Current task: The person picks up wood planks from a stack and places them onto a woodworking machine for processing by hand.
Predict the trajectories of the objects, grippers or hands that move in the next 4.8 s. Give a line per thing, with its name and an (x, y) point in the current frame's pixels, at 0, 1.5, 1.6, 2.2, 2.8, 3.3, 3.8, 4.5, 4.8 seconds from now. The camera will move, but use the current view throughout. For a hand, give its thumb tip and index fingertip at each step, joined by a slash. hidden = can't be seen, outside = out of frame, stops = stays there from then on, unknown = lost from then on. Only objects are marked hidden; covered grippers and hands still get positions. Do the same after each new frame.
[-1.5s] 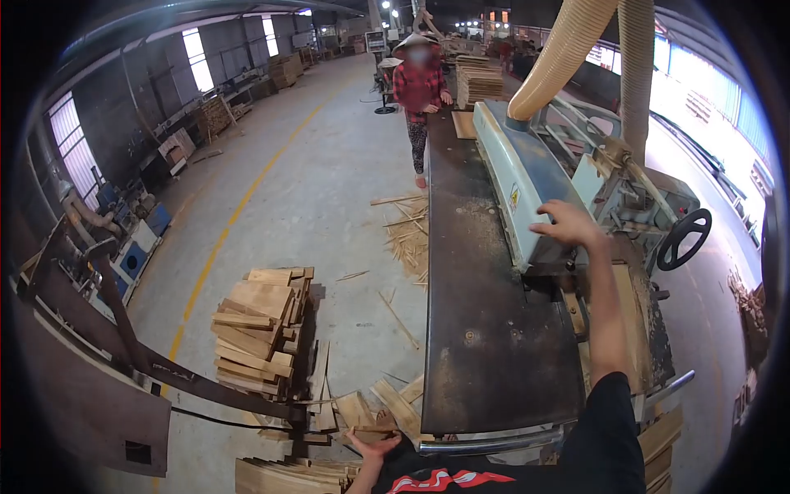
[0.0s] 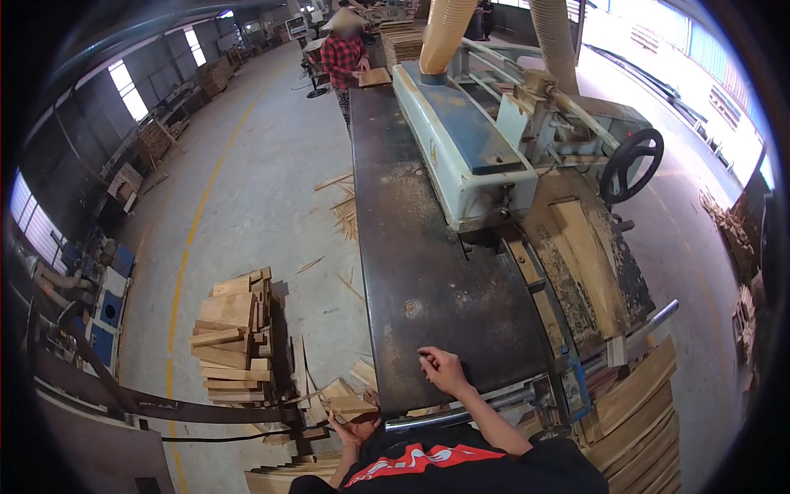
wood plank with rough bark edge: (352, 409) (493, 346) (502, 347) (512, 317) (508, 296) (490, 265) (472, 259) hidden hidden
left hand: (328, 412)/(359, 400) (487, 398)/(483, 354) (491, 405)/(492, 360) (506, 380)/(512, 346) (506, 349)/(502, 315) (484, 300)/(475, 269) (350, 447)/(331, 444) outside outside
right hand: (423, 359)/(420, 351) (514, 380)/(516, 376) (525, 376)/(529, 371) (513, 380)/(525, 362) (502, 355)/(515, 332) (482, 299)/(495, 279) (470, 264)/(479, 246) (432, 492)/(421, 482) outside/(461, 489)

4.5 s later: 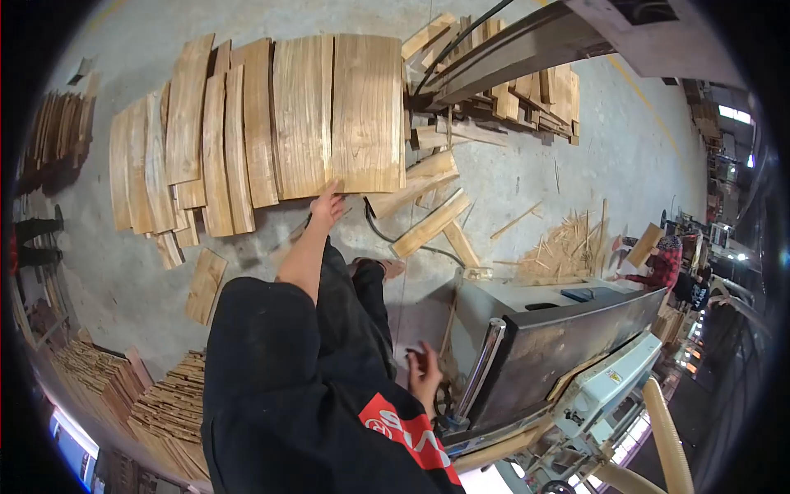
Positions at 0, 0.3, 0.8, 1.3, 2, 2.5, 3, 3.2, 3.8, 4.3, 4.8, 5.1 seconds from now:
pale rectangular wood plank: (367, 114) (368, 116) (376, 183) (402, 259) (496, 414) (527, 426) (549, 409) (554, 406) (568, 395) hidden hidden hidden
narrow curved wood plank: hidden hidden hidden hidden hidden hidden (703, 316) (703, 316) (703, 316) (703, 316) (699, 298) (676, 304)
left hand: (335, 180)/(334, 192) (348, 184)/(340, 191) (360, 262)/(353, 268) (375, 353)/(368, 316) (416, 411)/(476, 399) (447, 422)/(492, 409) (502, 372)/(538, 363) (543, 297)/(567, 280) (602, 255)/(599, 243) (635, 265)/(634, 256) (653, 268)/(651, 269) (674, 284)/(682, 284)
right hand: (411, 356)/(422, 342) (381, 375)/(387, 367) (401, 343)/(410, 334) (394, 284)/(428, 258) (453, 418)/(465, 414) (474, 419)/(486, 426) (518, 391)/(522, 406) (537, 358)/(543, 374) (551, 363)/(552, 375) (648, 336)/(636, 349) (652, 322)/(658, 321) (668, 328)/(670, 330)

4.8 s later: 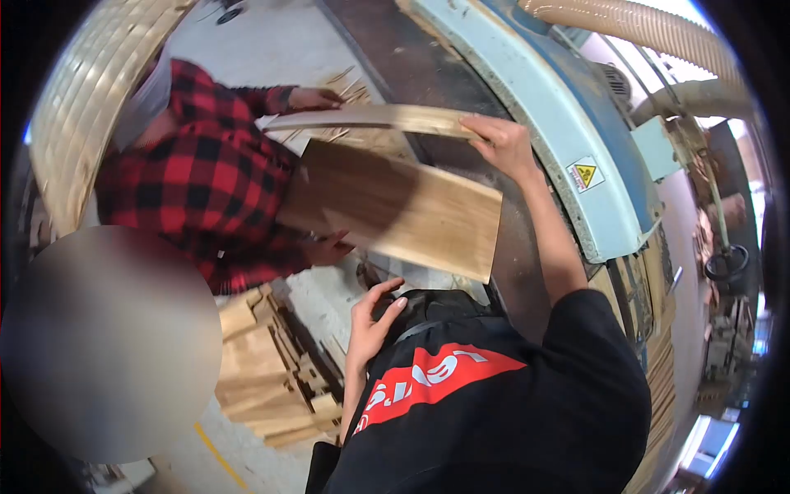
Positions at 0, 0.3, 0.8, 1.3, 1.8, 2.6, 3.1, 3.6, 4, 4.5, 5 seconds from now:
narrow curved wood plank: (377, 119) (408, 106) (428, 147) (491, 132) (470, 118) (439, 85) (424, 82) (436, 80) (458, 88) (452, 82) (449, 80)
left hand: (403, 301)/(399, 283) (374, 175)/(351, 137) (432, 115)/(406, 84) (428, 104)/(395, 83) (378, 71)/(377, 98) (421, 99)/(392, 68) (385, 93)/(374, 84) (400, 108)/(387, 77) (403, 103)/(390, 77) (401, 96)/(376, 66) (392, 120)/(391, 64)
right hand: (473, 142)/(466, 123) (500, 138)/(501, 121) (535, 174)/(554, 148) (427, 162)/(459, 104) (434, 151)/(456, 101) (428, 115)/(415, 73) (408, 123)/(389, 81) (457, 141)/(460, 93) (530, 159)/(553, 127) (510, 110)/(531, 83) (534, 84)/(538, 71)

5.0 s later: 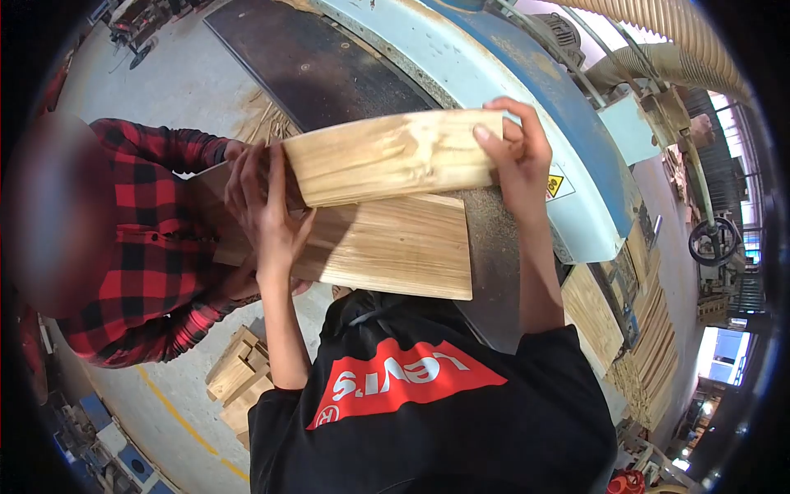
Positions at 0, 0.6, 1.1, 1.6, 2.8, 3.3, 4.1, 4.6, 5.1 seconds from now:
pale rectangular wood plank: (592, 316) (592, 316) (592, 316) (592, 316) (550, 329) (528, 337) (356, 312) (346, 336) (359, 353)
narrow curved wood plank: (358, 161) (342, 177) (331, 203) (325, 207) hidden hidden (364, 140) stops
left hand: (309, 202)/(282, 144) (314, 199)/(318, 178) (323, 224)/(326, 203) (356, 294)/(339, 261) (454, 335)/(473, 300) (421, 349)/(415, 326) (370, 294)/(369, 280) (343, 297)/(373, 277) (342, 324)/(383, 306)
right hand: (479, 130)/(483, 104) (445, 195)/(438, 169) (425, 213)/(399, 203) (405, 248)/(399, 228) (444, 327)/(499, 304) (493, 329)/(495, 309) (388, 316)/(365, 286) (367, 332)/(336, 309) (373, 371)/(336, 359)

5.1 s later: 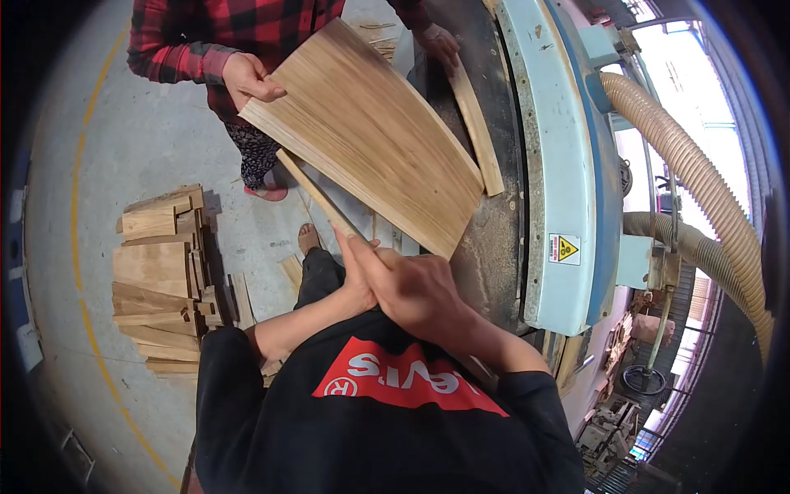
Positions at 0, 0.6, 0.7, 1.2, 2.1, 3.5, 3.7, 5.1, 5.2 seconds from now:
pale rectangular wood plank: (377, 253) (403, 276) (404, 267) (435, 290) (403, 235) (444, 239) (433, 198) (377, 276) (365, 289)
wide brown curved wood plank: (364, 136) (364, 136) (364, 136) (364, 136) (364, 136) (364, 136) (364, 136) (364, 136) (402, 152)
left hand: (335, 232)/(381, 244) (330, 231)/(375, 246) (331, 231)/(376, 246) (349, 191)/(384, 215) (339, 209)/(386, 220) (310, 195)/(355, 202) (326, 187)/(371, 196) (372, 265)/(374, 250) (363, 273)/(363, 262)
right hand: (377, 280)/(356, 240) (373, 287)/(356, 242) (373, 285)/(358, 241) (349, 272)/(358, 225) (372, 278)/(376, 220) (379, 225)/(350, 150) (394, 224)/(375, 150) (414, 231)/(432, 171) (450, 190)/(490, 141)

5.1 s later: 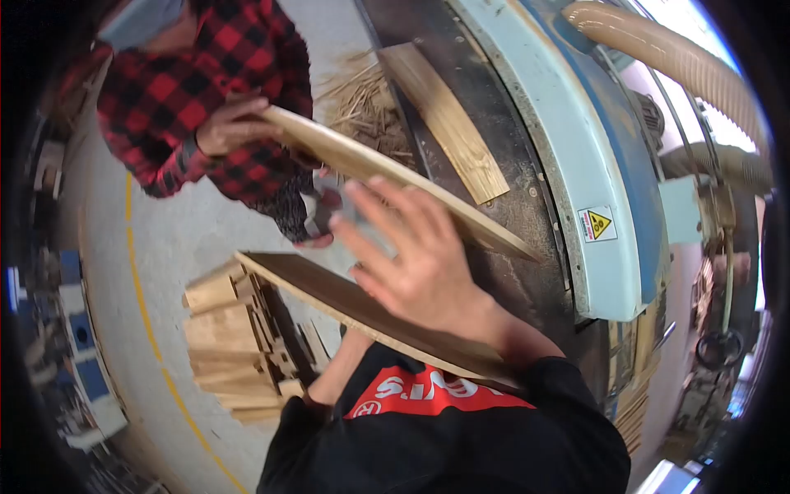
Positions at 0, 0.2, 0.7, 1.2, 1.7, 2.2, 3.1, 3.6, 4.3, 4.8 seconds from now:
pale rectangular wood plank: (370, 315) (374, 320) (370, 323) (372, 361) (371, 382) (348, 368) (382, 396) (399, 410) (379, 406) (374, 398)
wide brown curved wood plank: (389, 175) (394, 180) (395, 176) (452, 274) (518, 339) (531, 393) (536, 431) (548, 412) (543, 420) (540, 424)
left hand: (390, 298)/(389, 283) (392, 305)/(389, 294) (375, 305)/(374, 298) (352, 342)/(355, 344) (351, 352)/(350, 358) (338, 331)/(337, 338) (380, 367)/(381, 371) (383, 384)/(383, 390) (361, 380)/(362, 385) (355, 368)/(355, 372)
right hand: (368, 273)/(350, 218) (412, 216)/(428, 151) (462, 248)/(480, 240) (523, 359)/(532, 347) (549, 413)/(561, 409) (534, 463)/(543, 465) (538, 484)/(540, 484) (552, 468)/(559, 463) (542, 477)/(549, 472) (540, 480)/(547, 474)

